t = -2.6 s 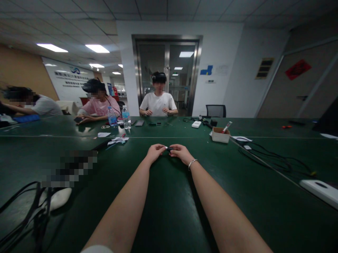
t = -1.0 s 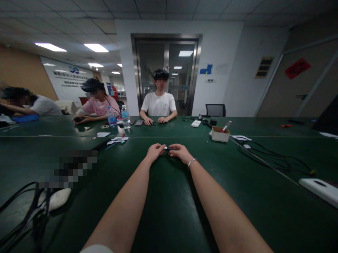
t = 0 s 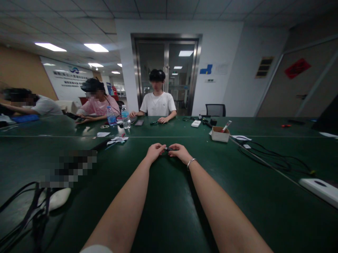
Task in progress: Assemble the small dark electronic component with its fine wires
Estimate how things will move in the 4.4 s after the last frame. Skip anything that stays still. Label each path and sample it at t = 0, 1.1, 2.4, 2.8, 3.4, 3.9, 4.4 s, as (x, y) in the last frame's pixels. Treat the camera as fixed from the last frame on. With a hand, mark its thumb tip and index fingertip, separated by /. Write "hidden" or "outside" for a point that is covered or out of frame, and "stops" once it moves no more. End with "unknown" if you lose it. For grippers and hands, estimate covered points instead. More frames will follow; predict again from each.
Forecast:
small dark electronic component: (168, 149) (168, 149) (167, 148) (167, 149) (167, 149) (194, 149) (204, 147)
right hand: (168, 154)/(170, 148) (168, 153)/(168, 148) (168, 152)/(168, 148) (167, 152)/(167, 149) (167, 153)/(168, 149) (193, 153)/(196, 148) (164, 150)/(164, 150)

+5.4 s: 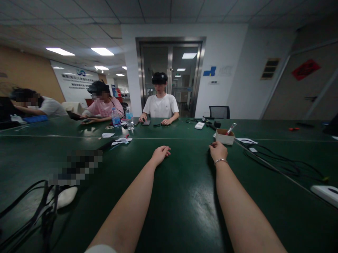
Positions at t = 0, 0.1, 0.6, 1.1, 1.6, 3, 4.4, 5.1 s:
small dark electronic component: (211, 147) (211, 147) (182, 149) (171, 149) stops
right hand: (210, 146)/(212, 145) (210, 146)/(212, 146) (181, 151)/(181, 149) (170, 154)/(170, 152) (173, 152)/(172, 148) stops

